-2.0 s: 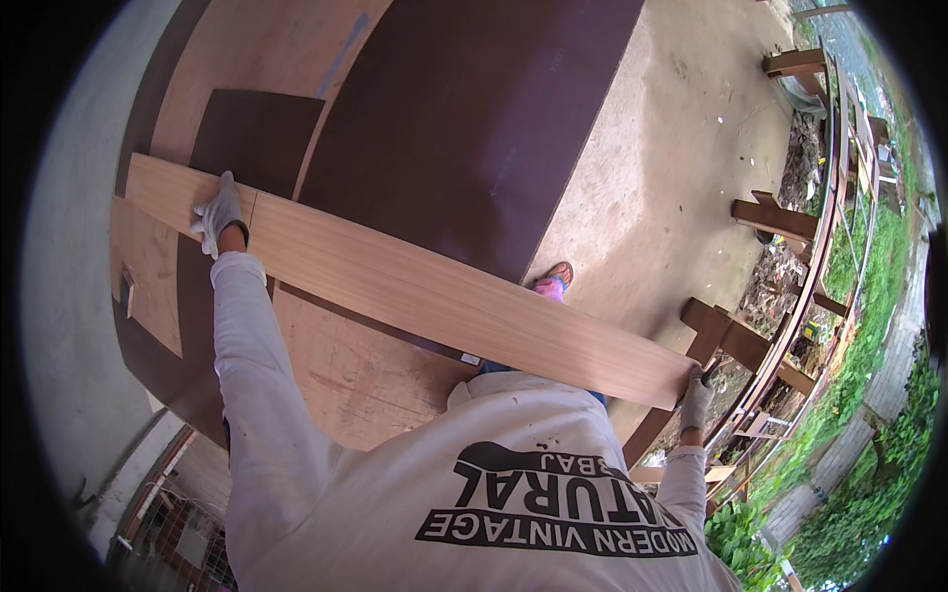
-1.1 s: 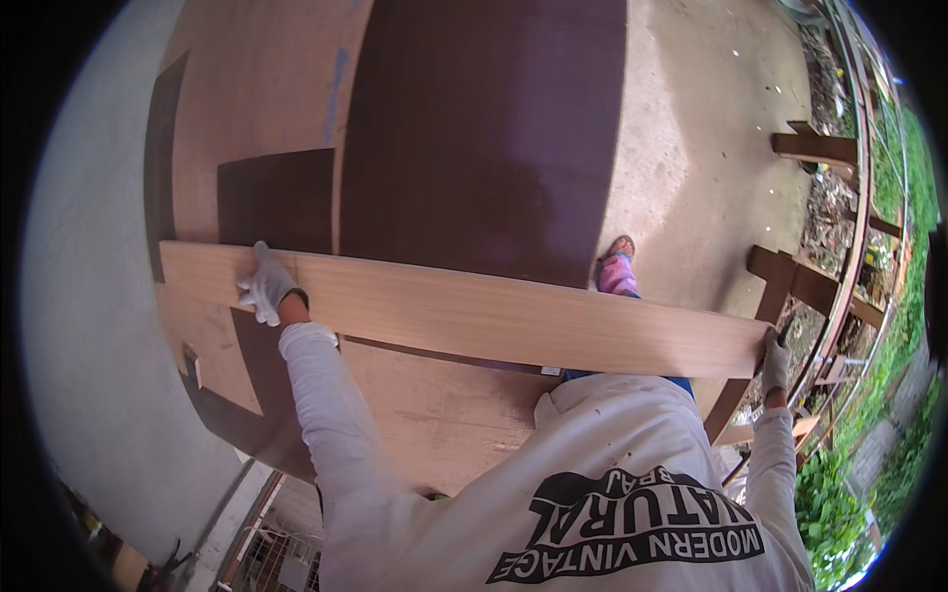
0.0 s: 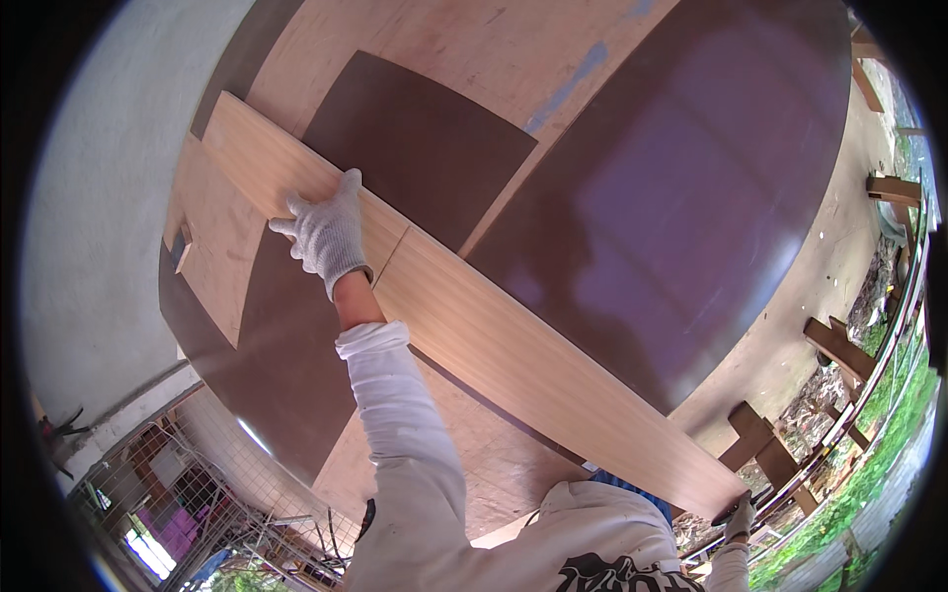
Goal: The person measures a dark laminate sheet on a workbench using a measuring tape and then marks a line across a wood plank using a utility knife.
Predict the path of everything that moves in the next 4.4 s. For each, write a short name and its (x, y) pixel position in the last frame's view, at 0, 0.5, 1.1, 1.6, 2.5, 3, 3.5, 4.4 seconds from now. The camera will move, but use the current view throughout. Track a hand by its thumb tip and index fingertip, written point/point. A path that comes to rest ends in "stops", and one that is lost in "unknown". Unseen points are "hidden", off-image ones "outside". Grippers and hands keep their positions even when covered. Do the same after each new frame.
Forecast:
black utility knife: (729, 511) (729, 508) (728, 510) (734, 508) (735, 513) (733, 512) (730, 514) (559, 340)
right hand: (753, 488)/(742, 496) (752, 485)/(740, 490) (752, 487)/(741, 491) (756, 485)/(746, 488) (759, 486)/(749, 496) (758, 488)/(747, 498) (756, 492)/(744, 498) (563, 369)/(567, 315)

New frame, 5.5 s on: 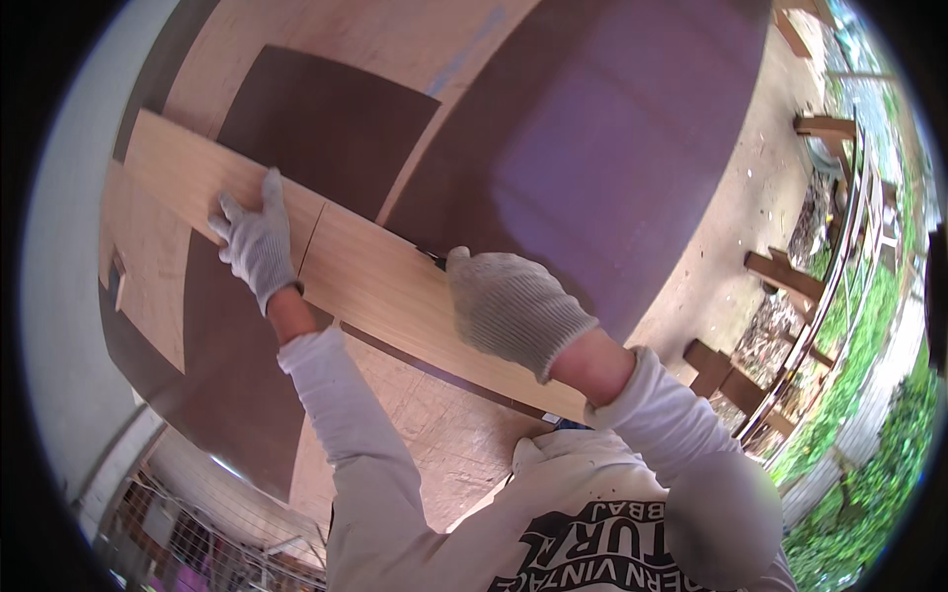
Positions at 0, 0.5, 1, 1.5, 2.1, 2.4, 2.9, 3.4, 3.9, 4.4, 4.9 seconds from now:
long light wood plank: (400, 293) (460, 304) (450, 314) (463, 308) (469, 315) (471, 324) (470, 319) (427, 301) (410, 289) (409, 287) (431, 290)
black utility knife: (440, 262) (469, 296) (455, 296) (472, 298) (644, 285) (666, 376) (634, 369) (589, 339) (433, 249) (424, 242) (612, 353)
left hand: (284, 176)/(229, 197) (433, 344)/(396, 320) (392, 362)/(354, 338) (425, 355)/(384, 338) (477, 323)/(444, 309) (472, 321)/(441, 309) (471, 323)/(441, 311) (472, 321)/(442, 311) (464, 310)/(434, 300) (472, 307)/(437, 294) (463, 302)/(428, 286)
right hand: (474, 297)/(471, 278) (421, 299)/(420, 288) (409, 322)/(407, 292) (418, 318)/(416, 296) (633, 313)/(620, 286) (669, 392)/(664, 363) (645, 389)/(639, 353) (600, 355)/(589, 309) (448, 269)/(428, 222) (454, 266)/(432, 224) (640, 383)/(623, 344)

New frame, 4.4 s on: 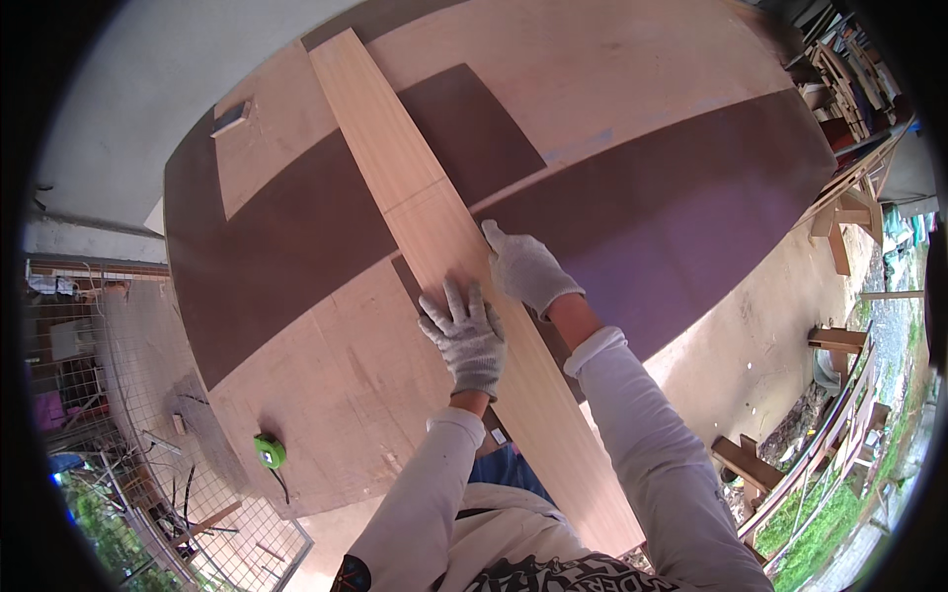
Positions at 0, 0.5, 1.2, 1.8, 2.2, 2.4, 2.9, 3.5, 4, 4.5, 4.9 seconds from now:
long light wood plank: (455, 266) (468, 278) (448, 269) (455, 273) (460, 278) (450, 279) (439, 266) (469, 287) (452, 272) (449, 273) (451, 261)
black utility knife: (487, 237) (578, 396) (484, 246) (514, 294) (630, 476) (612, 388) (476, 230) (577, 395) (522, 272) (479, 232) (537, 322)
right hand: (499, 262)/(498, 230) (591, 431)/(589, 394) (494, 269)/(498, 235) (529, 325)/(527, 307) (639, 485)/(632, 469) (617, 420)/(619, 387) (492, 265)/(488, 231) (599, 437)/(591, 406) (533, 302)/(537, 263) (499, 259)/(488, 231) (506, 281)/(505, 265)

